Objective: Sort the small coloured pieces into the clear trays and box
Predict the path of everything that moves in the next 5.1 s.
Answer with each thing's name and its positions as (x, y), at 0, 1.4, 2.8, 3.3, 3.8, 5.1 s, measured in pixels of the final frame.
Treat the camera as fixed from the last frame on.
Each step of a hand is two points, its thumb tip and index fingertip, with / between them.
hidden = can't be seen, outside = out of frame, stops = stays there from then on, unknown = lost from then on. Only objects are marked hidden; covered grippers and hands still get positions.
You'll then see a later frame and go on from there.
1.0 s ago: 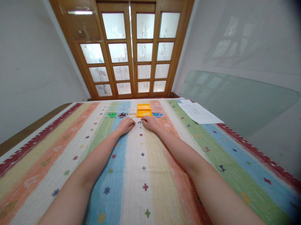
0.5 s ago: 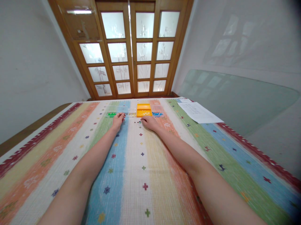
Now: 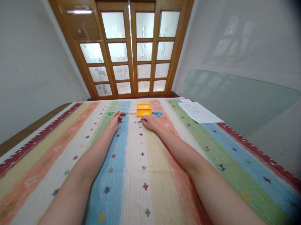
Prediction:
left hand: (121, 114)/(120, 111) (137, 127)/(140, 126) (133, 121)/(134, 120) (130, 117)/(130, 112) (138, 126)/(141, 126) (125, 116)/(125, 116)

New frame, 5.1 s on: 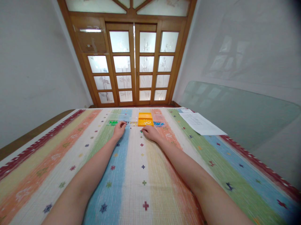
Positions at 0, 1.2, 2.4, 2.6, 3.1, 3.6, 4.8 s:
left hand: (126, 125)/(126, 125) (115, 123)/(113, 119) (132, 131)/(134, 130) (132, 130)/(134, 129) (126, 127)/(128, 122) (131, 131)/(133, 125) (138, 133)/(142, 131)
right hand: (143, 131)/(142, 132) (144, 131)/(142, 132) (144, 131)/(142, 132) (143, 131)/(142, 132) (144, 130)/(142, 132) (157, 119)/(157, 114) (152, 129)/(149, 129)

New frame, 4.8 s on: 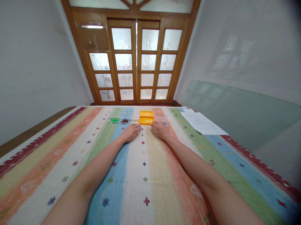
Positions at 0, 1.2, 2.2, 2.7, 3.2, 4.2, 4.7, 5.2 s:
left hand: (140, 131)/(143, 129) (115, 123)/(117, 121) (116, 124)/(119, 121) (116, 124)/(119, 124) (116, 124)/(117, 123) (120, 120)/(121, 120) (119, 121)/(121, 119) (129, 126)/(130, 126)
right hand: (153, 127)/(151, 128) (151, 131)/(149, 131) (151, 131)/(149, 131) (150, 131)/(149, 131) (151, 131)/(149, 131) (151, 131)/(149, 131) (152, 128)/(151, 129) (160, 122)/(159, 121)

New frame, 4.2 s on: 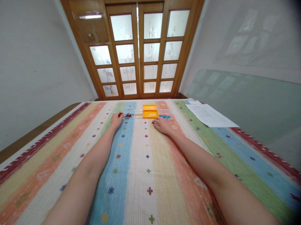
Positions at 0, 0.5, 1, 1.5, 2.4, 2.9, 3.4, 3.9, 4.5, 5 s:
left hand: (123, 115)/(124, 115) (122, 116)/(124, 113) (131, 120)/(133, 120) (144, 130)/(144, 123) (136, 116)/(138, 109) (137, 120)/(137, 114) (139, 122)/(138, 114) (127, 112)/(127, 106) (123, 121)/(121, 115) (133, 121)/(129, 113)
right hand: (154, 124)/(153, 124) (156, 121)/(154, 122) (164, 115)/(163, 114) (158, 122)/(161, 114) unknown

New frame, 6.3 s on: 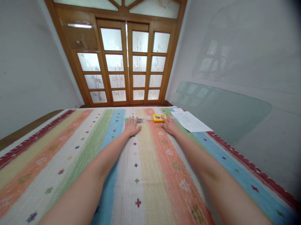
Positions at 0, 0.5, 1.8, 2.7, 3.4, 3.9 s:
left hand: (141, 126)/(137, 117) (133, 142)/(133, 133) (134, 146)/(134, 134) unknown
right hand: (162, 124)/(163, 117) (138, 140)/(137, 133) (134, 147)/(135, 135) (134, 147)/(134, 135) unknown

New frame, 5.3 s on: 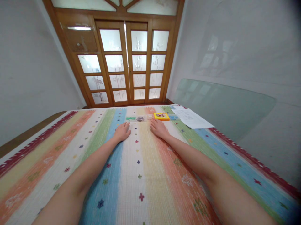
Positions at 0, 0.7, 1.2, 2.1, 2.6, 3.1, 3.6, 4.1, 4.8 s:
yellow plastic box with picture lid: (161, 116) (161, 116) (156, 121) (145, 124) (143, 124) (137, 124) stops
clear case of blue pieces: (174, 117) (173, 116) (170, 122) (159, 124) (156, 123) (152, 126) (140, 128) (127, 133) (130, 132)
clear case of green pieces: (131, 118) (130, 118) (124, 123) (109, 125) (108, 125) (104, 125) stops
clear case of dark red pieces: (141, 119) (140, 118) (135, 123) (121, 124) (120, 124) (116, 124) stops
small clear case of pale yellow pieces: (150, 117) (149, 117) (144, 122) (131, 123) (130, 123) (125, 123) stops
left hand: (131, 131)/(130, 124) (141, 125)/(138, 118) (134, 130)/(132, 122) (118, 130)/(118, 123) (117, 129)/(117, 123) (114, 129)/(114, 123) (131, 135)/(132, 125) (129, 137)/(129, 130) (128, 136)/(128, 124)
right hand: (151, 126)/(150, 122) (162, 118)/(164, 115) (156, 127)/(159, 119) (151, 128)/(153, 122) (147, 129)/(148, 121) (150, 129)/(149, 121) (141, 130)/(139, 123) (131, 137)/(129, 133) (137, 126)/(134, 124)

